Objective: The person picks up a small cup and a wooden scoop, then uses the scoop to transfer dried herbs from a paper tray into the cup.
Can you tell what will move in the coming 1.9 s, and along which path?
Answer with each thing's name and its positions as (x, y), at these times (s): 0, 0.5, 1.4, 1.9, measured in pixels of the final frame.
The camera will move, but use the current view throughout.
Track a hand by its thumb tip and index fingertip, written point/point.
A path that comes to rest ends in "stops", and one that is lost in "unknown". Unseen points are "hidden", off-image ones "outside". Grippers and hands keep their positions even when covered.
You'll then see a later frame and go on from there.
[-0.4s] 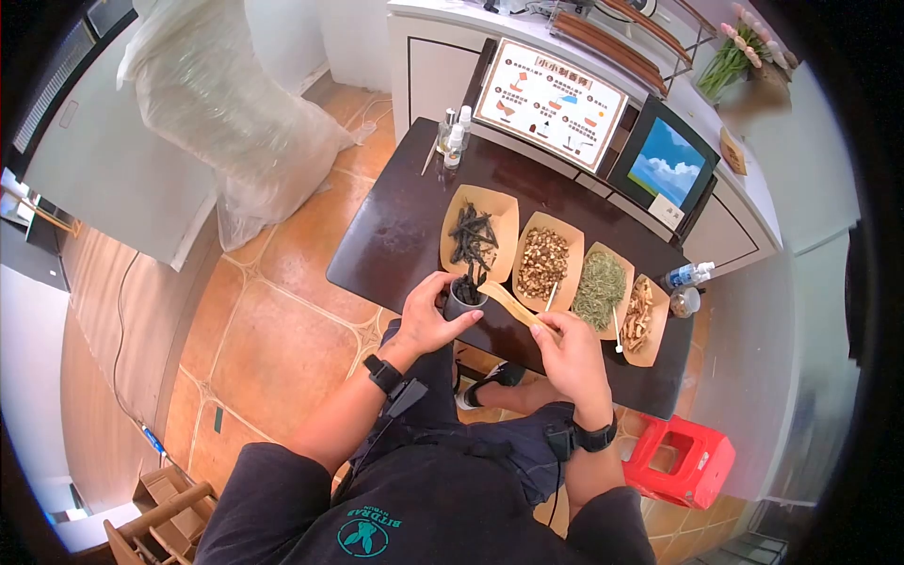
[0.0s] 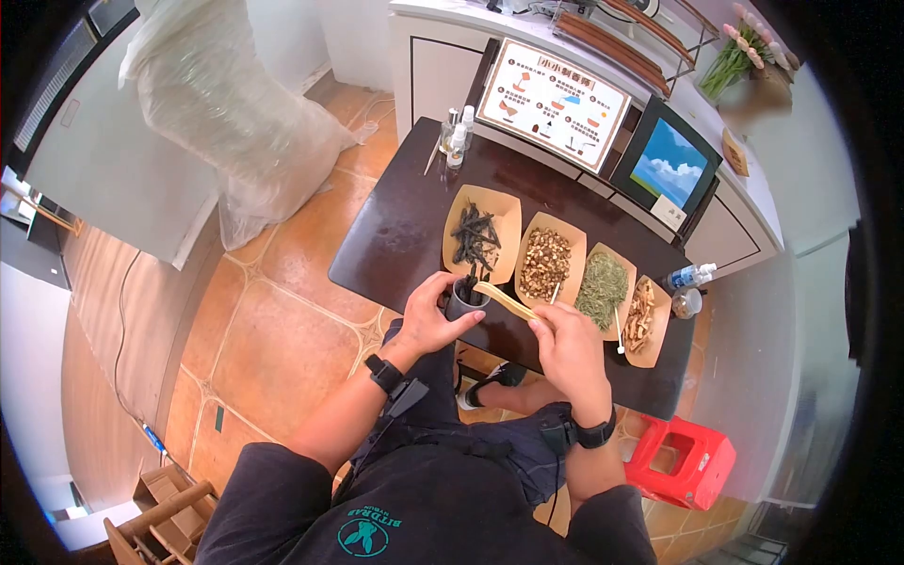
wooden tongs: (508, 302) (514, 270) (515, 295) (508, 311)
right hand: (536, 321)/(535, 316) (531, 286)/(534, 287) (540, 321)/(545, 312) (535, 331)/(536, 322)

